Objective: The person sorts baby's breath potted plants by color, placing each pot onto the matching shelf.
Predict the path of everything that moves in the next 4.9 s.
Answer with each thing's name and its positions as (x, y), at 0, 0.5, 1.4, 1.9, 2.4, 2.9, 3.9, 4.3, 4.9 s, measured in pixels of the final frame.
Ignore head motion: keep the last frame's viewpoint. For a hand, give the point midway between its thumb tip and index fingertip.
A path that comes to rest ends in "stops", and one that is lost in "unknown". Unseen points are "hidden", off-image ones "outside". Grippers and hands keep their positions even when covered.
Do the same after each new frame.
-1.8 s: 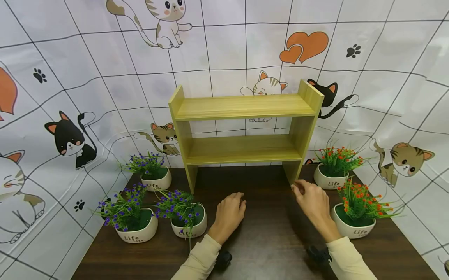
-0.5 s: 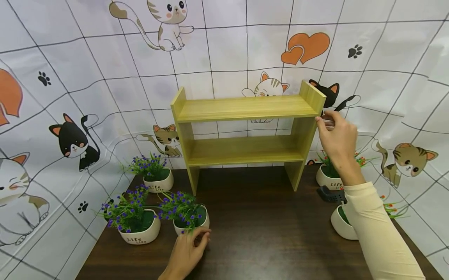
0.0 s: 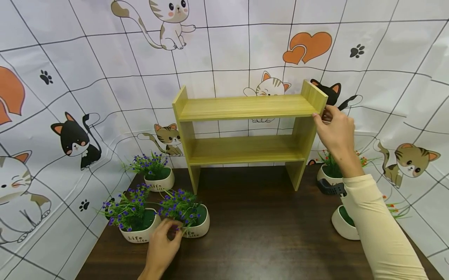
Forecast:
white pot of purple flowers: (191, 217) (191, 217) (191, 216) (193, 215) (199, 209) (211, 199) (243, 174) (256, 166) (271, 157)
left hand: (180, 225) (173, 211) (187, 221) (189, 217) (193, 210) (204, 200) (237, 178) (249, 170) (263, 162)
right hand: (314, 110) (309, 121) stops

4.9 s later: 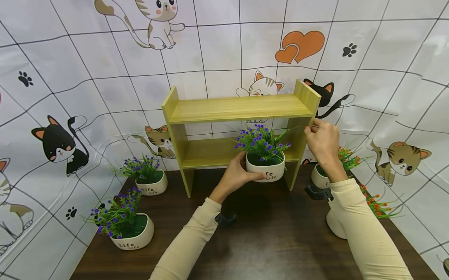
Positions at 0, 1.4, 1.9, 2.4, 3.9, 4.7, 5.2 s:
white pot of purple flowers: (265, 159) (276, 141) (277, 139) stops
left hand: (257, 163) (269, 143) (267, 137) (268, 136) (253, 141) (218, 147) (189, 154)

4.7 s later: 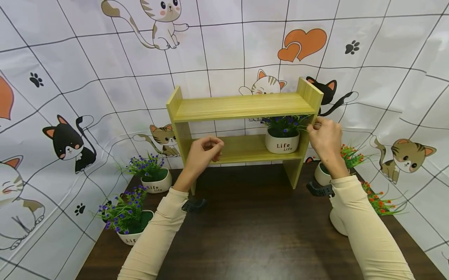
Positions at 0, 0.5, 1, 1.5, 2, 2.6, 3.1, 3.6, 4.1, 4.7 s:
white pot of purple flowers: (132, 221) (132, 221) (132, 221) (132, 221) (132, 221) (132, 221) (137, 222) (136, 222) (136, 220) (140, 217)
left hand: (221, 145) (193, 152) (157, 159) (111, 172) (97, 191) (107, 216) (128, 224) (135, 229) (136, 226) (136, 221)

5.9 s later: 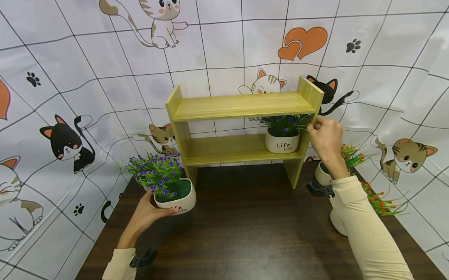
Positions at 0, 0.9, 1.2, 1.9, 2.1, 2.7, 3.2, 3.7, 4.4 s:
white pot of purple flowers: (172, 191) (201, 175) (209, 170) (224, 158) (230, 155) (241, 149) (243, 145) (243, 142) (243, 138)
left hand: (169, 196) (196, 179) (202, 173) (220, 162) (226, 160) (235, 153) (237, 147) (236, 144) (236, 139)

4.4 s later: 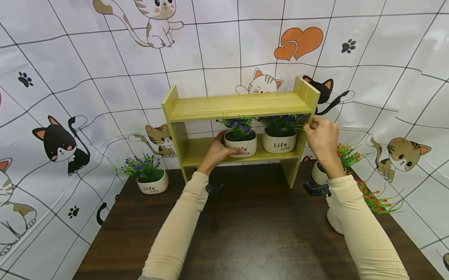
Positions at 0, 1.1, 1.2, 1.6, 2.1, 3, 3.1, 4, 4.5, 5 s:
left hand: (233, 139) (232, 136) (232, 136) (224, 138) (208, 147) (162, 166) (154, 168) (131, 178) (134, 180) (138, 180)

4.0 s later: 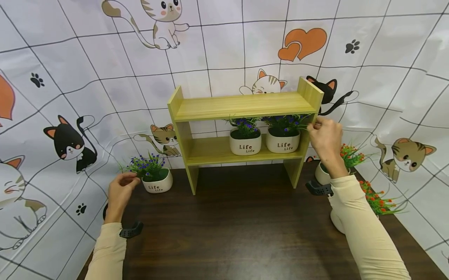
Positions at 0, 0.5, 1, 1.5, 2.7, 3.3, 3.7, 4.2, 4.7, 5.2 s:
white pot of purple flowers: (155, 176) (155, 176) (155, 175) (157, 176) (155, 173) (158, 167) (166, 163) (182, 158) (202, 152) (209, 148)
left hand: (136, 176) (139, 179) (143, 179) (153, 181) (153, 176) (155, 171) (164, 168) (180, 164) (199, 157) (205, 150)

